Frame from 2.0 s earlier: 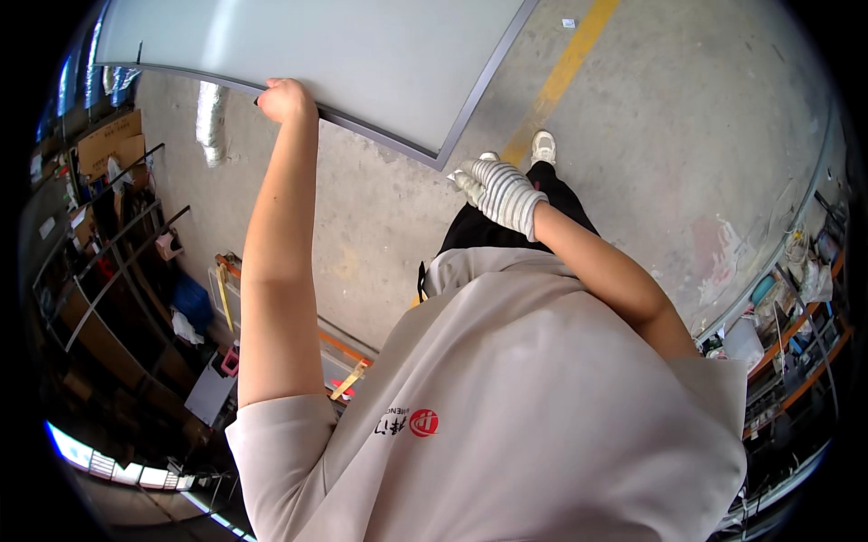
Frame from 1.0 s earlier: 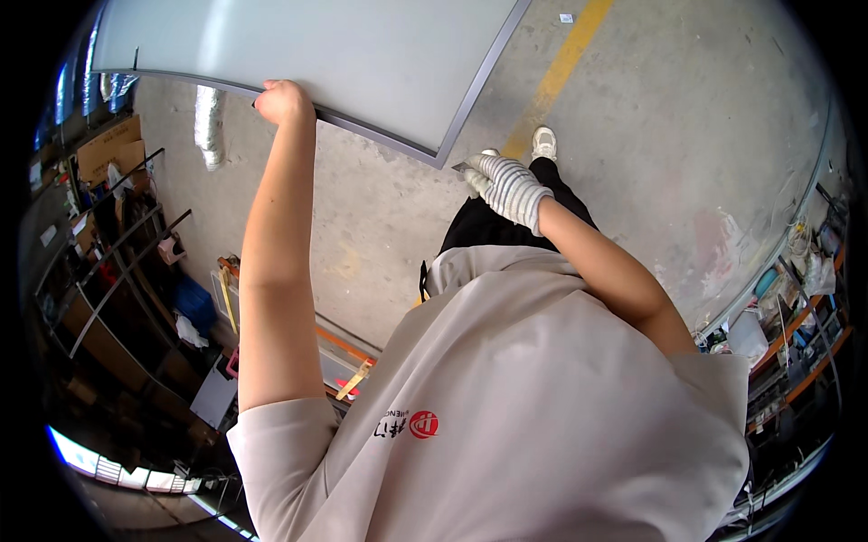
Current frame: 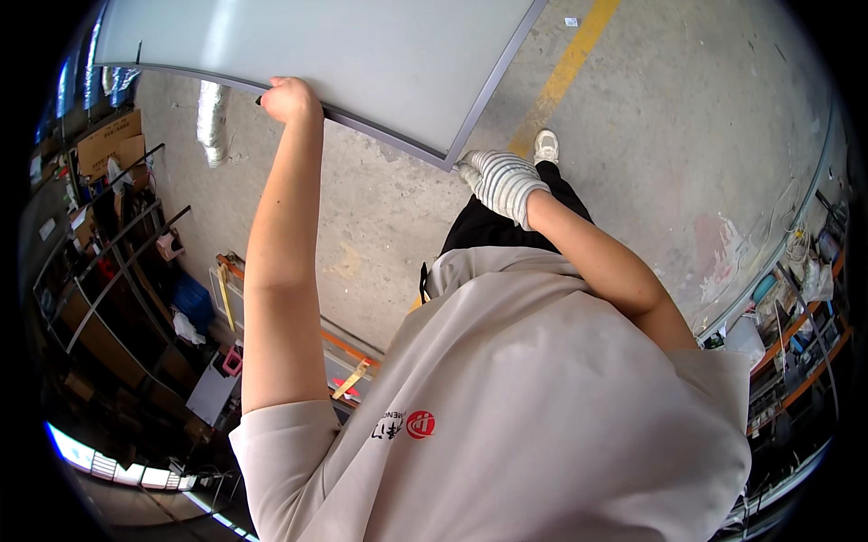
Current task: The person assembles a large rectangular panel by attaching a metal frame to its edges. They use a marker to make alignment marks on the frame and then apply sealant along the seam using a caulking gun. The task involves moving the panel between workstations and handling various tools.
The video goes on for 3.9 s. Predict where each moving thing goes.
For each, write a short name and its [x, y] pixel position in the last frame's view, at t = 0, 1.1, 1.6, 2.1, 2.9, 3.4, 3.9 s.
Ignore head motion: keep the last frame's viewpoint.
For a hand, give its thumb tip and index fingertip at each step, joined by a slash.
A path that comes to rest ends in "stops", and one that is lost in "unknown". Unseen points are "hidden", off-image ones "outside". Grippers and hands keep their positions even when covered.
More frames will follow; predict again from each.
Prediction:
small metal scraper blade: hidden [496, 180] [496, 176] [432, 165] [433, 159] [441, 150] [437, 156]
left hand: [275, 81]/[287, 92] [271, 81]/[283, 92] [313, 106]/[310, 125] [545, 35]/[541, 32] [550, 37]/[528, 26] stops

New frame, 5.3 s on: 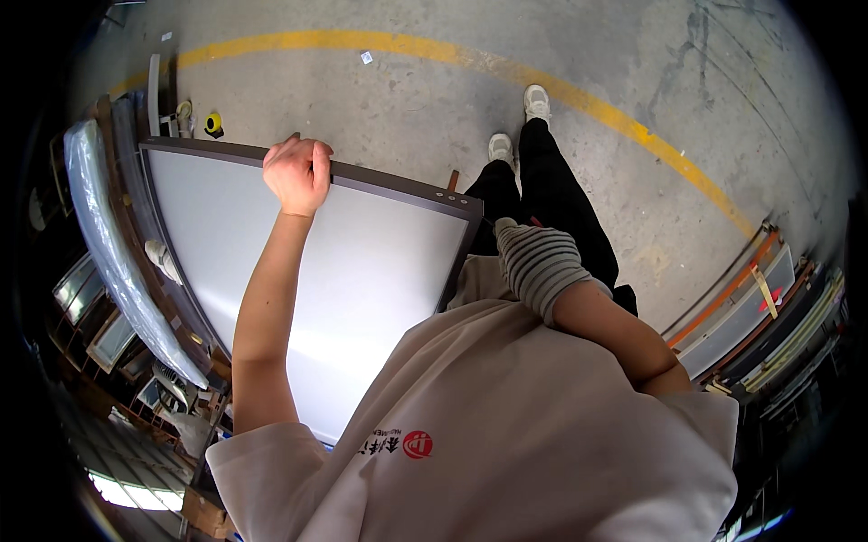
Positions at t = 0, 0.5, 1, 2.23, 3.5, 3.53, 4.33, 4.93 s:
small metal scraper blade: [491, 222] [491, 222] [492, 223] [486, 214] [492, 219] [492, 218] [487, 215] [491, 205]
right hand: [506, 237]/[509, 243] [507, 240]/[510, 243] [505, 238]/[516, 249] [508, 230]/[511, 232] [502, 230]/[508, 237] [502, 230]/[507, 237] [501, 240]/[504, 234] [501, 196]/[494, 214]

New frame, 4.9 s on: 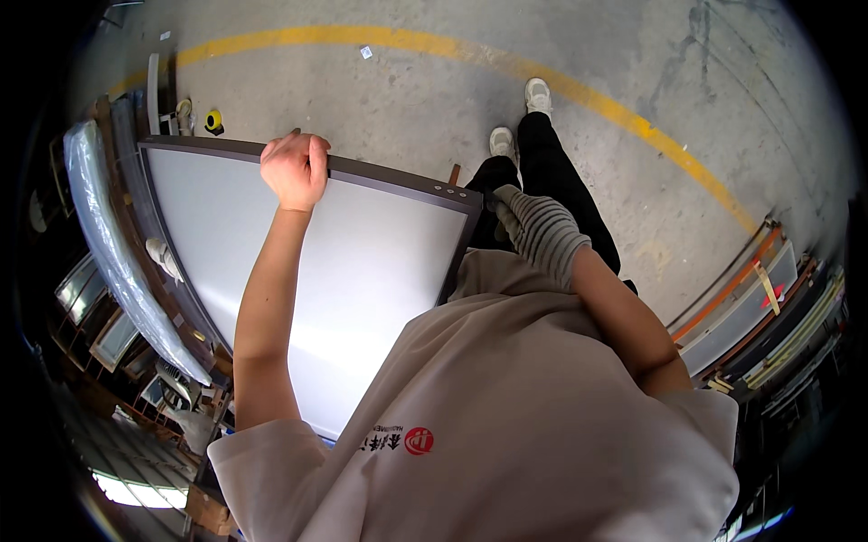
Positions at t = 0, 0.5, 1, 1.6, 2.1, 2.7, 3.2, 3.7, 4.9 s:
small metal scraper blade: [491, 199] [486, 195] [484, 199] [490, 206] [484, 199] [481, 224] [485, 201] [483, 202] [495, 190]
left hand: [316, 135]/[322, 153] [316, 136]/[322, 154] [314, 137]/[321, 156] [315, 136]/[321, 153] [313, 138]/[323, 155] [314, 138]/[321, 155] [315, 136]/[322, 153] [313, 138]/[323, 155] [336, 135]/[330, 153]
right hand: [501, 190]/[494, 208] [495, 206]/[505, 205] [490, 211]/[497, 209] [491, 216]/[496, 221] [494, 214]/[499, 217] [492, 219]/[502, 227] [507, 212]/[509, 208] [493, 212]/[497, 208] [500, 172]/[501, 171]

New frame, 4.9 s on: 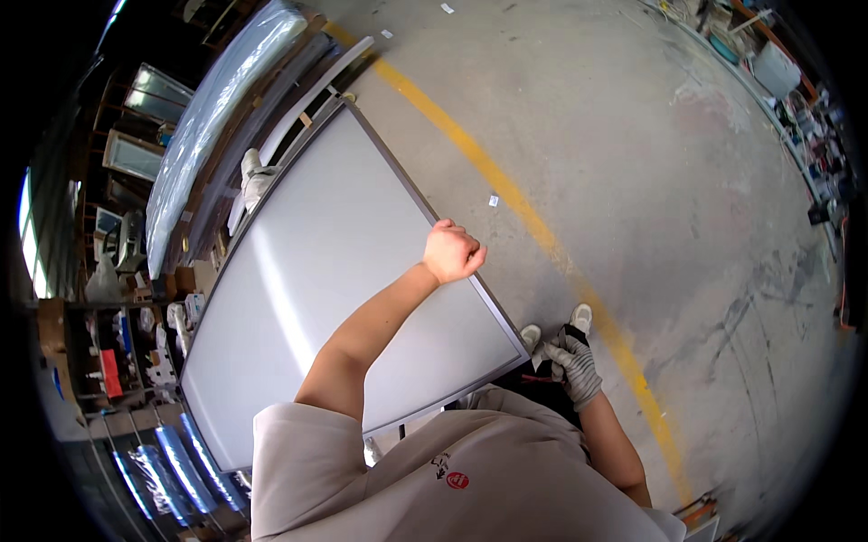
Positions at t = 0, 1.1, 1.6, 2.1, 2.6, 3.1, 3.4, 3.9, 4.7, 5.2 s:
small metal scraper blade: [538, 355] [583, 202] [463, 115] [377, 113] [373, 118] [360, 114] [363, 95] [402, 87] [354, 95] [390, 215]
left hand: [481, 252]/[466, 258] [534, 300]/[527, 301] [423, 180]/[389, 162] [383, 141]/[361, 132] [383, 143]/[367, 131] [382, 137]/[366, 127] [304, 152]/[288, 143] [271, 208]/[273, 211] [300, 163]/[301, 165] [528, 235]/[548, 232]
right hand: [550, 346]/[549, 347] [585, 200]/[582, 210] [461, 111]/[468, 123] [376, 108]/[382, 115] [371, 112]/[379, 116] [360, 109]/[365, 113] [364, 95]/[366, 98] [402, 87]/[405, 91] [354, 96]/[357, 99] [398, 217]/[403, 216]

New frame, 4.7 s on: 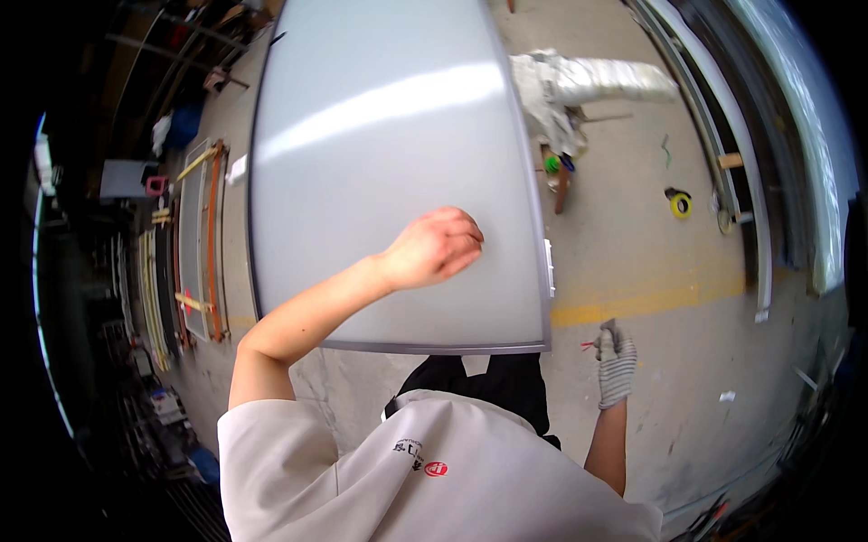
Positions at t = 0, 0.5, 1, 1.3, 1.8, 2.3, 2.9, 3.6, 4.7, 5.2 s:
small metal scraper blade: [610, 329] [380, 307] [291, 276] [294, 261] [282, 194] [312, 193] [297, 68] outside outside outside
left hand: [476, 254]/[471, 253] [297, 396]/[300, 403] [289, 403]/[294, 401] [248, 352]/[252, 351] [277, 389]/[280, 396] [213, 221]/[216, 223] [222, 150]/[225, 151] [256, 30]/[258, 32] outside outside
right hand: [606, 329]/[603, 327] [373, 314]/[380, 313] [286, 279]/[293, 278] [289, 257]/[296, 260] [282, 191]/[285, 199] [311, 187]/[317, 193] [295, 68]/[300, 74] outside outside outside

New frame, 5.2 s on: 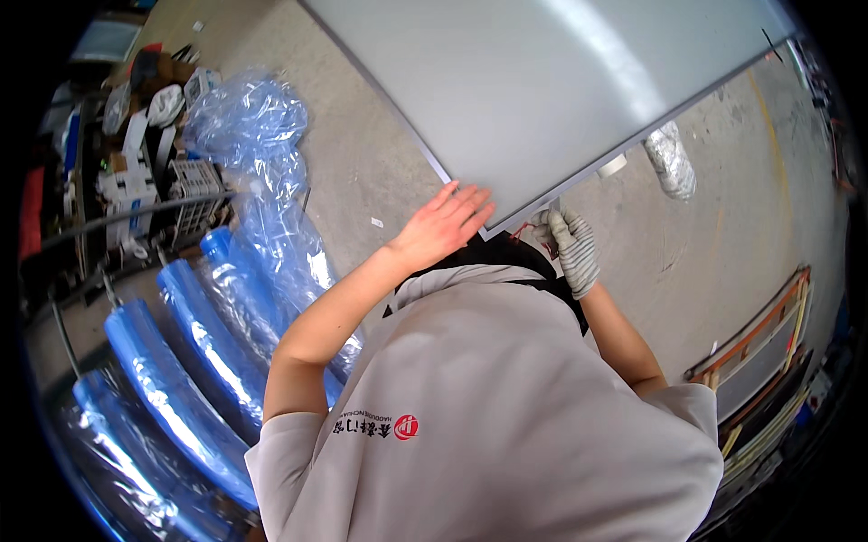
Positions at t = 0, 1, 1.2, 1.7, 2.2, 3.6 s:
small metal scraper blade: [555, 206] [455, 239] [482, 227] stops
left hand: [467, 237]/[489, 207] [569, 213]/[573, 196] stops
right hand: [552, 213]/[541, 219] [446, 242]/[453, 233] [475, 229]/[479, 223] [480, 228]/[479, 224] [474, 226]/[474, 223] [478, 218]/[474, 218]

